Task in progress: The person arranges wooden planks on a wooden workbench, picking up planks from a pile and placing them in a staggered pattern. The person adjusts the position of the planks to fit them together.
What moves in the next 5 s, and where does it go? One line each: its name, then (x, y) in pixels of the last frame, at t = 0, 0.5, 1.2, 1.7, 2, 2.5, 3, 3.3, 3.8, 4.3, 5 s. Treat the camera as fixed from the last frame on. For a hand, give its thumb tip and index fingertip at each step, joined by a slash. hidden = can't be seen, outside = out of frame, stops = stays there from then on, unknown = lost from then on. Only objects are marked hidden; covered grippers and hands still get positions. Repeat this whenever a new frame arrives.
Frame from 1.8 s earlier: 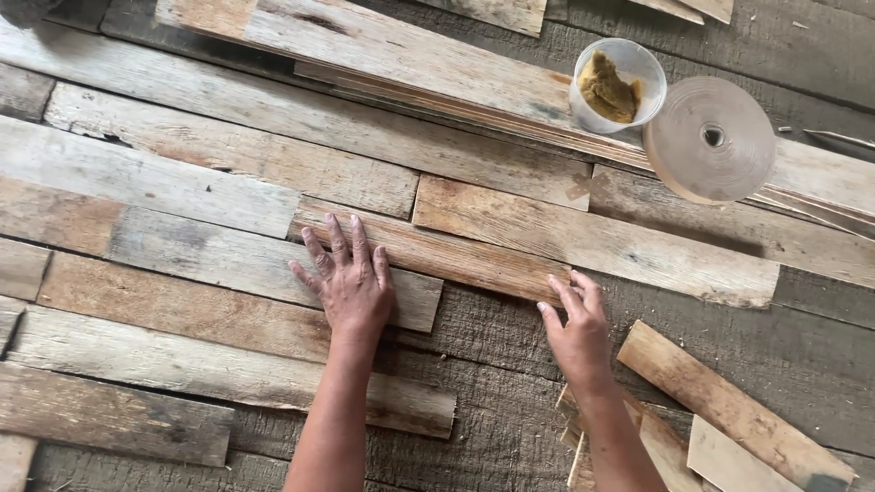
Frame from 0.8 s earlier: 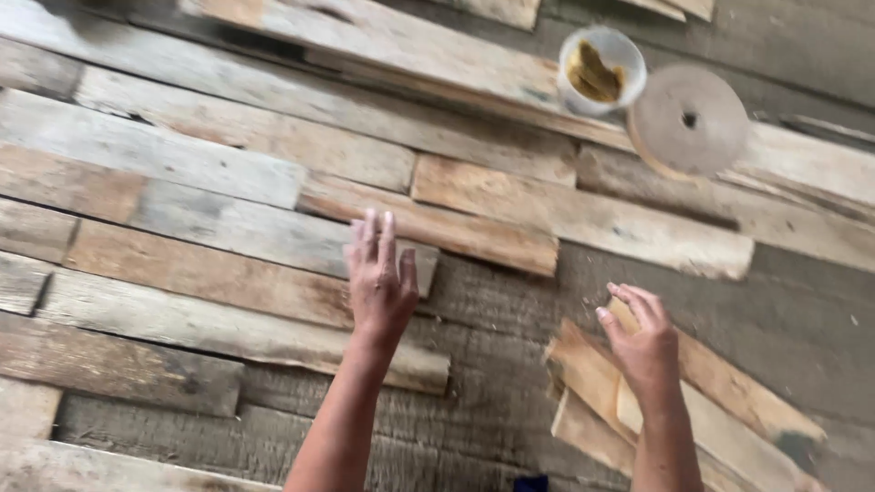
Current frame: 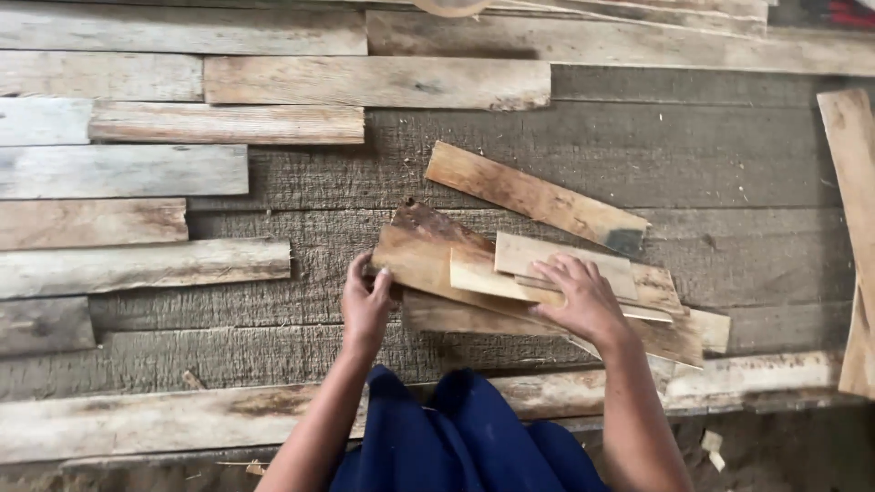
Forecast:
orange plank with dark green tip: (536, 197) (540, 202) (538, 207) (503, 139) (490, 131) stops
short pale beige plank: (565, 267) (559, 283) (559, 283) (559, 283) (559, 283) (559, 283) (559, 283) (559, 283) (559, 283) (559, 283) (548, 284)
long wide tan plank: (444, 271) (453, 302) (432, 326) stops
left hand: (388, 269)/(373, 254) (405, 291)/(378, 269) (417, 250)/(402, 245) (382, 159)/(359, 128) (377, 153)/(359, 120) (379, 152)/(364, 117) (380, 152)/(366, 118) (380, 155)/(366, 119) (380, 154)/(366, 121) (382, 152)/(368, 119) (498, 285)/(485, 248)
right hand: (534, 315)/(535, 268) (539, 233)/(546, 200) (536, 236)/(545, 188) (501, 173)/(492, 133) (489, 168)/(480, 132) (488, 166)/(478, 130) (494, 166)/(491, 126) (540, 170)/(566, 129) (547, 161)/(569, 131) (554, 171)/(576, 134) (548, 313)/(544, 268)

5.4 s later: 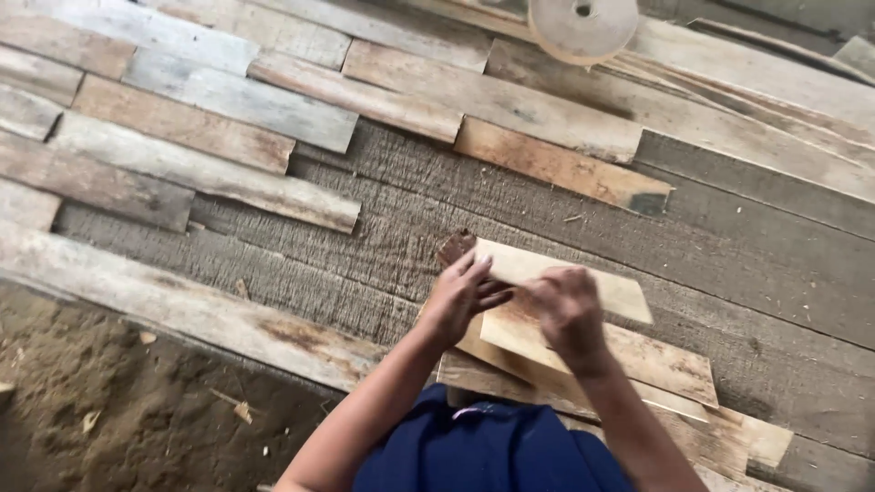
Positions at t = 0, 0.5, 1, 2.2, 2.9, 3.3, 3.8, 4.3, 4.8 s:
short pale beige plank: (558, 283) (445, 218) (427, 171) (420, 161) stops
dark red plank with pale mottled end: (459, 249) (459, 249) (459, 249) (459, 249) (459, 249) (459, 249) (459, 249) (507, 293) (512, 294)
left hand: (488, 258)/(482, 245) (385, 204)/(387, 185) (356, 161)/(348, 126) (362, 159)/(359, 128) (363, 161)/(356, 127) (345, 151)/(330, 124) (434, 258)/(440, 231) (470, 270)/(460, 249) (473, 280)/(454, 230)
right hand: (540, 294)/(525, 289) (494, 266)/(493, 232) (465, 212)/(466, 181) (470, 214)/(477, 191) (472, 214)/(478, 187) (480, 210)/(489, 187) (544, 311)/(545, 293) (541, 344)/(554, 321) (544, 330)/(554, 319)

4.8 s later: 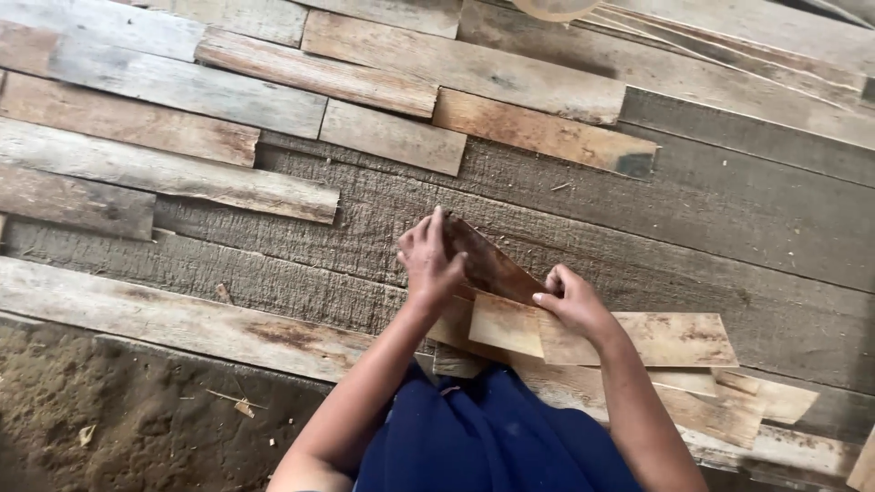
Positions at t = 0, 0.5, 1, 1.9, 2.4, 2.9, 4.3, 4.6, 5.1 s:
dark red plank with pale mottled end: (503, 271) (550, 289) (596, 236) (617, 210) (613, 205) (603, 200) (611, 196) stops
brown plank with charcoal patch: hidden hidden (546, 298) (546, 298) (546, 298) (546, 298) (547, 298) (542, 297) (497, 282)
left hand: (462, 260)/(439, 210) (431, 193)/(427, 177) (438, 148)/(431, 134) (461, 192)/(463, 156) (473, 192)/(467, 154) (478, 191)/(470, 154) (432, 261)/(423, 227) (418, 248)/(410, 227) (369, 231)/(364, 217)
right hand: (538, 303)/(547, 291) (584, 326)/(583, 292) (611, 284)/(654, 221) (629, 245)/(633, 191) (625, 242)/(631, 188) (625, 240)/(633, 192) (590, 322)/(589, 303) (590, 319)/(590, 288) (541, 319)/(539, 267)

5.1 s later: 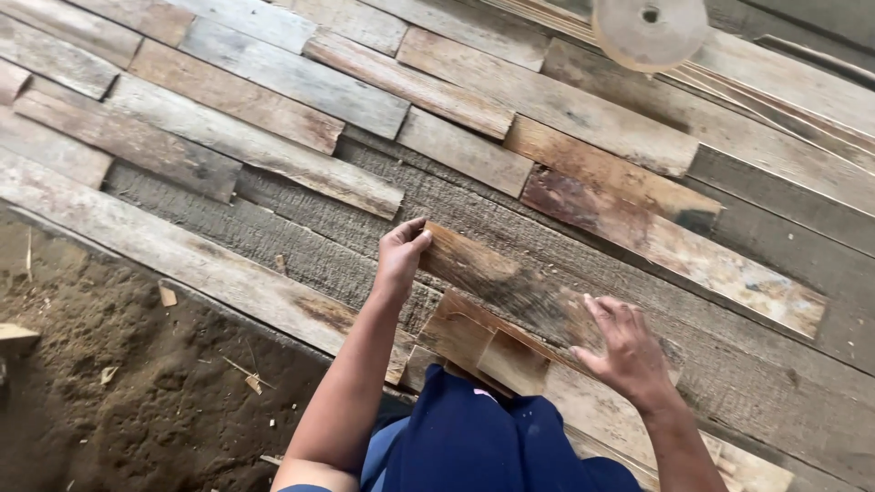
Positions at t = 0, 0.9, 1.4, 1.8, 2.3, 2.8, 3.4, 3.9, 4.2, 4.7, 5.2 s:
brown plank with charcoal patch: (544, 305) (493, 210) (572, 251) (744, 254) (859, 314) (834, 240) (821, 217) (815, 214) stops
left hand: (429, 231)/(426, 218) (414, 209)/(405, 184) (440, 189)/(446, 179) (566, 212)/(566, 205) (726, 214)/(727, 213) (687, 166)/(693, 135) (693, 177)/(691, 139) (693, 180)/(698, 145) (692, 182)/(697, 148) (697, 180)/(698, 147) (682, 195)/(696, 152)
right hand: (579, 352)/(587, 299) (528, 265)/(540, 218) (596, 309)/(618, 257) (739, 327)/(753, 322) (762, 300)/(804, 272) (761, 244)/(780, 211) (751, 224)/(762, 196) (758, 220)/(761, 192) (755, 221)/(759, 194) (758, 218)/(764, 187) (737, 300)/(753, 275)

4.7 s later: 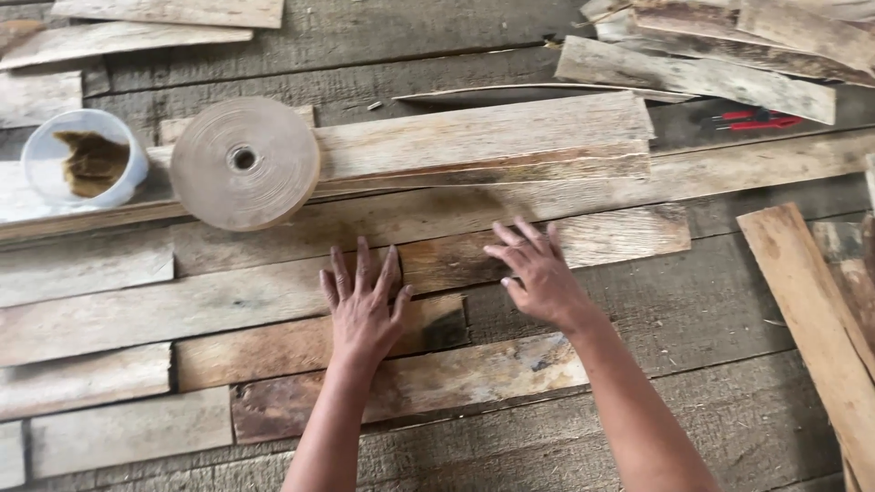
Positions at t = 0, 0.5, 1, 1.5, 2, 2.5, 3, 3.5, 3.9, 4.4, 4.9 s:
short speckled tan plank: outside outside outside outside (494, 466) (585, 336) (566, 286) (555, 294) (538, 298) (545, 300) (584, 302)
left hand: (411, 289)/(395, 250) (395, 330)/(375, 282) outside outside outside (431, 473)/(426, 437) (450, 349)/(455, 316) (464, 336)/(464, 313) (471, 334)/(462, 307) (462, 332)/(458, 306) (443, 339)/(447, 305)
right hand: (499, 283)/(483, 252) (524, 395)/(519, 366) outside outside outside (579, 424)/(565, 366) (569, 331)/(545, 287) (572, 328)/(555, 284) (626, 310)/(651, 287) (643, 310)/(658, 285) (703, 299)/(706, 286)

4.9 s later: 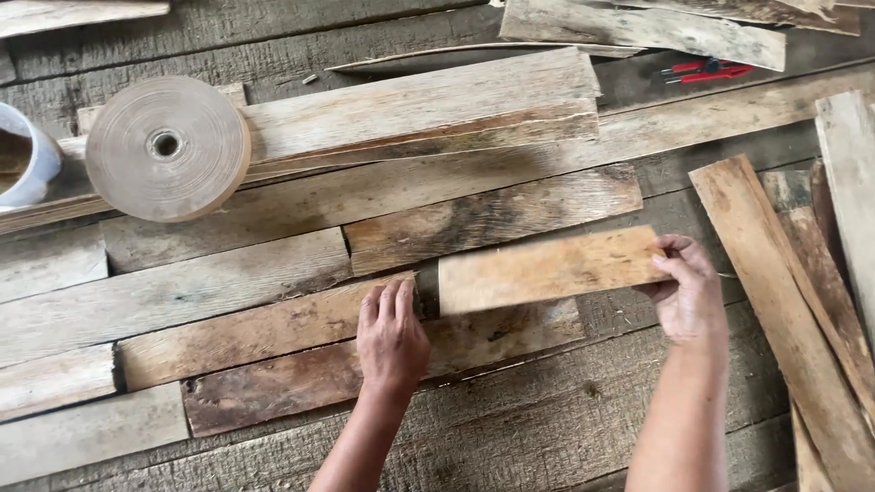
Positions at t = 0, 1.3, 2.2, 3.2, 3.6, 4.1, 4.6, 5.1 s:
short speckled tan plank: (551, 269) (522, 266) (514, 269) (517, 258) stops
smooth golden plank: outside outside outside outside outside outside outside (154, 484)
left hand: (403, 315)/(405, 281) (405, 317)/(415, 282) (422, 309)/(420, 283) outside/(364, 479) outside outside outside outside
right hand: (660, 257)/(663, 244) (605, 256)/(613, 233) (591, 265)/(607, 241) outside/(469, 479) outside outside outside outside/(248, 448)

